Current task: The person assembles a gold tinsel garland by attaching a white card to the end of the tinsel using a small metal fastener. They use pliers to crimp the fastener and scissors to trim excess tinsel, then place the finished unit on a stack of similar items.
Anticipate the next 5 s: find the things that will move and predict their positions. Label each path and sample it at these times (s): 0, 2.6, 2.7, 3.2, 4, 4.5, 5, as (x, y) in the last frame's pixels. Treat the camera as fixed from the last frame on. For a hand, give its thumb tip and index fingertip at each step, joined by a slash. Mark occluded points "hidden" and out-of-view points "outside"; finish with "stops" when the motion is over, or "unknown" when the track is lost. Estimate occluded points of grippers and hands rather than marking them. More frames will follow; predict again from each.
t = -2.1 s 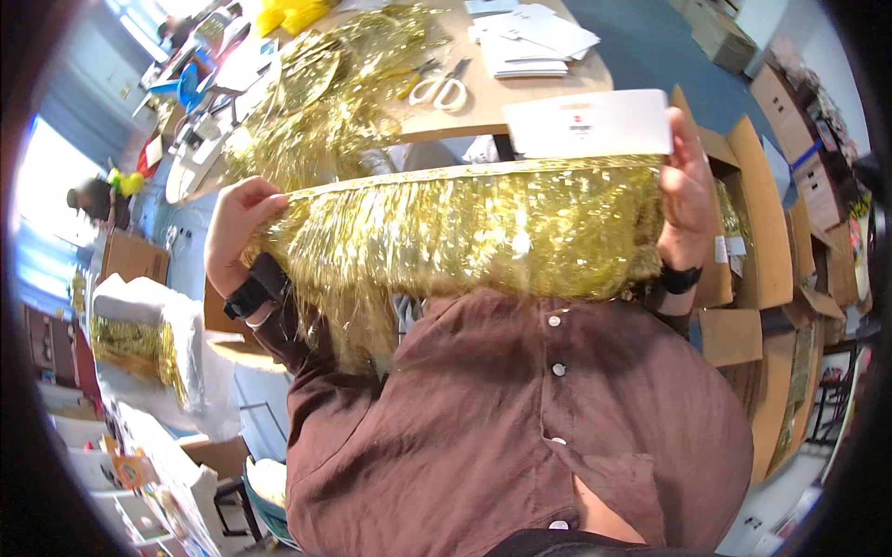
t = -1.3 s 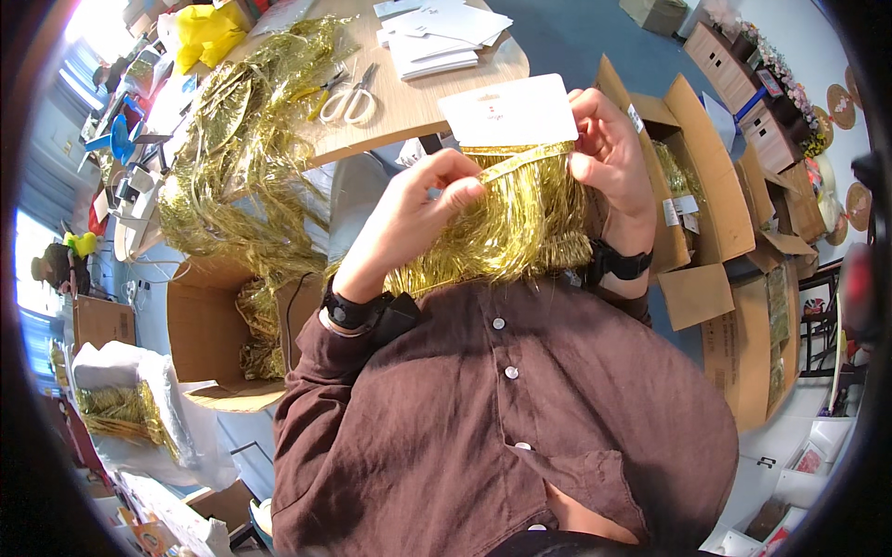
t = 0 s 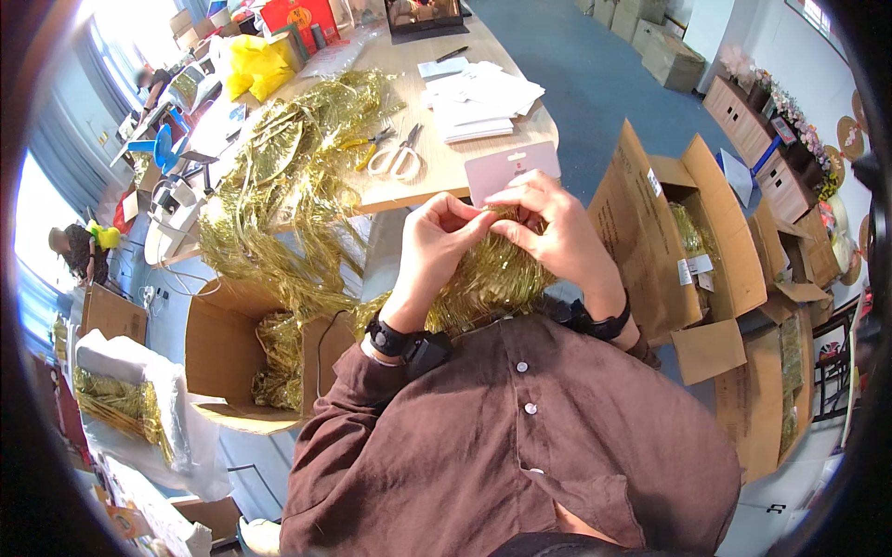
gold tinsel fringe garland: (495, 272) (499, 237) (483, 245) (480, 262) (492, 254) (516, 254) (495, 245)
white header card: (511, 168) (500, 156) (488, 166) (492, 168) (503, 169) (519, 158) (487, 164)
left hand: (487, 216)/(477, 217) (453, 204)/(445, 209) (459, 203)/(450, 207) (477, 214)/(470, 211) (449, 216)/(448, 207) (446, 212)/(440, 214) (461, 209)/(455, 210)
right hand: (502, 229)/(500, 204) (562, 177)/(561, 161) (556, 174)/(561, 162) (496, 215)/(495, 198) (555, 207)/(559, 179) (592, 193)/(585, 163) (565, 168)/(566, 153)

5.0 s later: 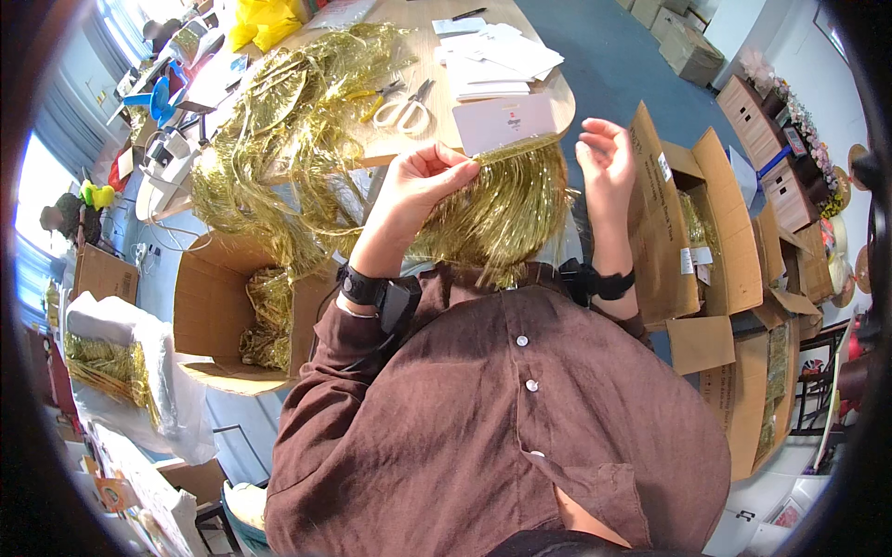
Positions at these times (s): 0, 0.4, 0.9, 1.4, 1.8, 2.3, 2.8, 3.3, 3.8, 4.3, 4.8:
gold tinsel fringe garland: (505, 209) (497, 237) (497, 237) (526, 234) (519, 208) (507, 209) (532, 198) (547, 190) (546, 200) (540, 202) (530, 213)
white header card: (503, 124) (503, 129) (505, 143) (542, 138) (517, 118) (521, 128) (551, 119) (579, 103) (568, 113) (566, 120) (552, 128)
left hand: (472, 168)/(466, 169) (490, 188)/(485, 180) (483, 194)/(478, 186) (453, 165)/(449, 164) (458, 156)/(453, 162) (461, 155)/(453, 158) (460, 150)/(459, 140) (470, 219)/(476, 213) (473, 170)/(471, 158) (463, 177)/(464, 167) (472, 169)/(460, 170)
right hand: (583, 138)/(585, 123) (518, 185)/(514, 165) (532, 199)/(532, 177) (587, 180)/(604, 163) (587, 142)/(582, 129) (566, 151)/(565, 122) (563, 150)/(564, 134) (592, 134)/(592, 118) (581, 144)/(579, 126) (580, 150)/(579, 132) (580, 159)/(573, 141)

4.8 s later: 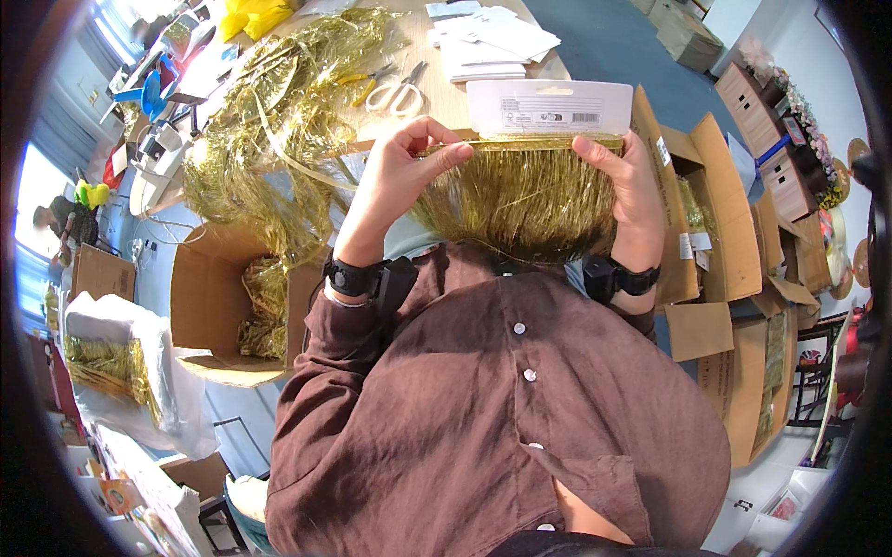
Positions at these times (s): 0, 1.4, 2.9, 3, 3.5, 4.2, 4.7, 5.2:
gold tinsel fringe garland: (527, 195) (500, 217) (494, 204) (488, 205) (485, 206) (513, 199) (530, 197) (520, 186)
white header card: (549, 109) (497, 116) (512, 103) (508, 102) (501, 104) (509, 97) (530, 90) (510, 88)
left hand: (467, 150)/(454, 152) (507, 165)/(500, 158) (479, 152)/(472, 150) (481, 153)/(474, 148) (485, 151)/(479, 145) (470, 132)/(469, 128) (448, 134)/(445, 136) (447, 124)/(443, 134)
right hand: (578, 140)/(570, 122) (524, 171)/(529, 143) (509, 155)/(505, 134) (509, 158)/(507, 135) (512, 158)/(513, 134) (556, 145)/(554, 118) (602, 135)/(600, 109) (584, 115)/(570, 100)

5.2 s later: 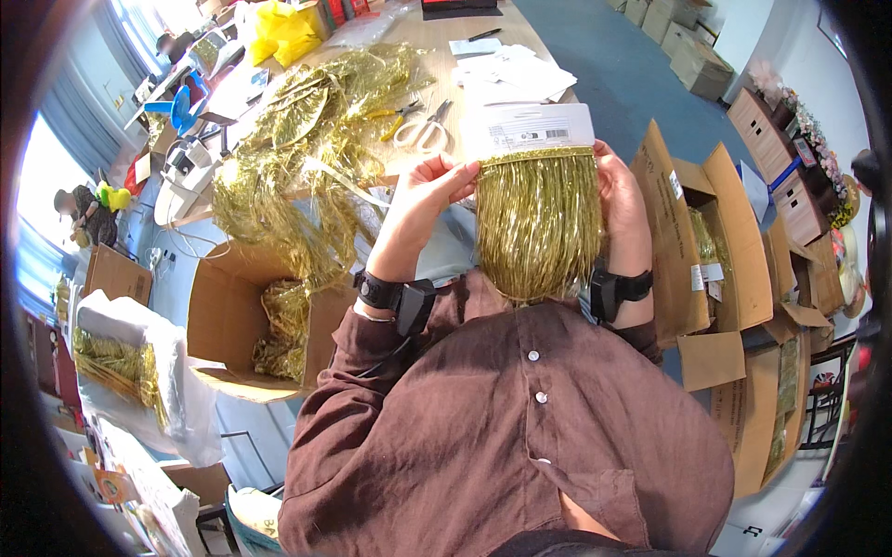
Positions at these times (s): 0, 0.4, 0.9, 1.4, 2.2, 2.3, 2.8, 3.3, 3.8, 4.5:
gold tinsel fringe garland: (538, 223) (512, 234) (501, 233) (497, 227) (522, 229) (529, 227) (510, 209) (494, 223) (499, 232) (523, 224)
white header card: (530, 130) (527, 141) (521, 140) (510, 137) (527, 124) (534, 120) (507, 130) (515, 134) (504, 135) (524, 123)
left hand: (471, 163)/(467, 172) (485, 170)/(481, 178) (485, 169)/(482, 174) (490, 169)/(490, 168) (456, 158)/(455, 168) (453, 156)/(455, 166) (462, 157)/(462, 163) (481, 165)/(481, 163) (489, 167)/(490, 165) (450, 155)/(456, 156)
right hand: (598, 154)/(585, 140) (508, 182)/(505, 165) (510, 179)/(505, 166) (514, 180)/(518, 160) (580, 164)/(586, 146) (590, 159)/(595, 143) (574, 139)/(574, 131) (506, 169)/(510, 156) (516, 179)/(526, 158) (576, 171)/(585, 148)

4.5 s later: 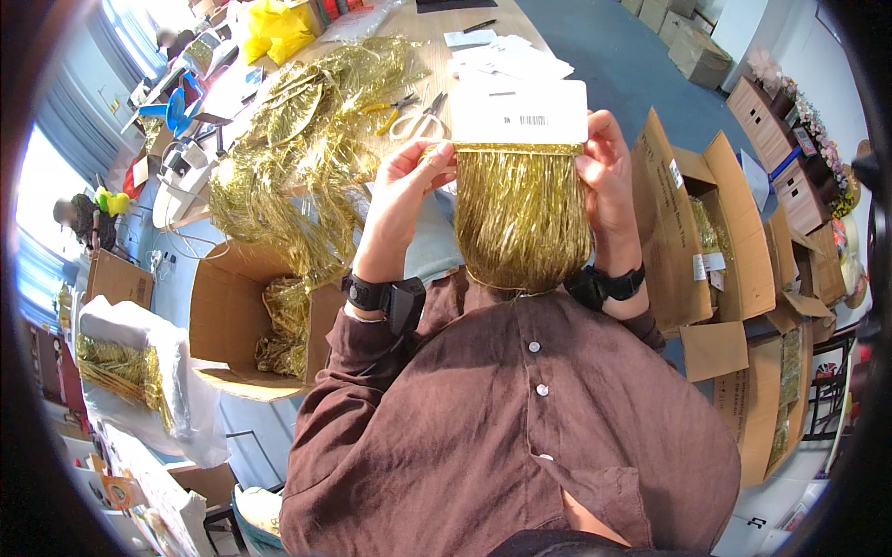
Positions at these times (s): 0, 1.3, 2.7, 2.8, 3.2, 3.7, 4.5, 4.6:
gold tinsel fringe garland: (521, 216) (457, 163) (464, 112) (464, 110) (466, 132) stops
white header card: (520, 113) (479, 98) stops
left hand: (446, 147)/(451, 148) (434, 99)/(432, 107) (473, 113)/(468, 99) (472, 110)/(465, 94) (449, 111)/(440, 104) stops
right hand: (574, 161)/(583, 137) (480, 115)/(482, 108) (479, 130)/(485, 90) (477, 131)/(483, 93) (477, 138)/(479, 103) (474, 132)/(483, 113) (474, 130)/(490, 115) (474, 131)/(490, 115)

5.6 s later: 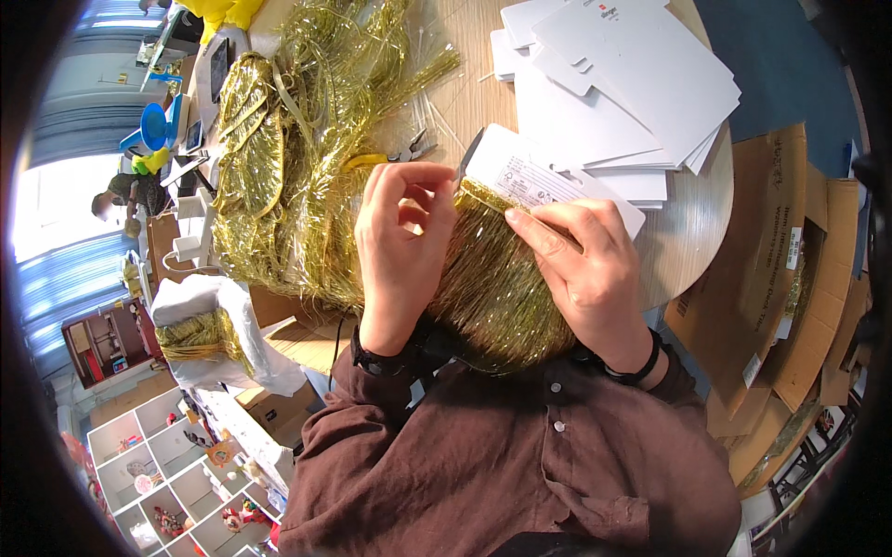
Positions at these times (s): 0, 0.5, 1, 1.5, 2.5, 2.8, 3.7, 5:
gold tinsel fringe garland: (499, 278) (503, 282) (508, 290) (508, 297) (495, 130) (574, 110) (514, 78) (464, 88)
white header card: (544, 181) (545, 179) (546, 174) (559, 202) (630, 49) (690, 48) (641, 63) (551, 73)
left hand: (451, 187)/(446, 179) (491, 205)/(452, 184) (498, 198)/(459, 182) (491, 224)/(457, 184) outside (421, 20)/(415, 21) (396, 61)/(388, 52) outside
right hand: (538, 248)/(518, 214) (537, 244)/(518, 213) (543, 240)/(524, 212) (575, 285)/(627, 217) (564, 22)/outside (684, 51)/outside (619, 7)/outside (508, 12)/outside

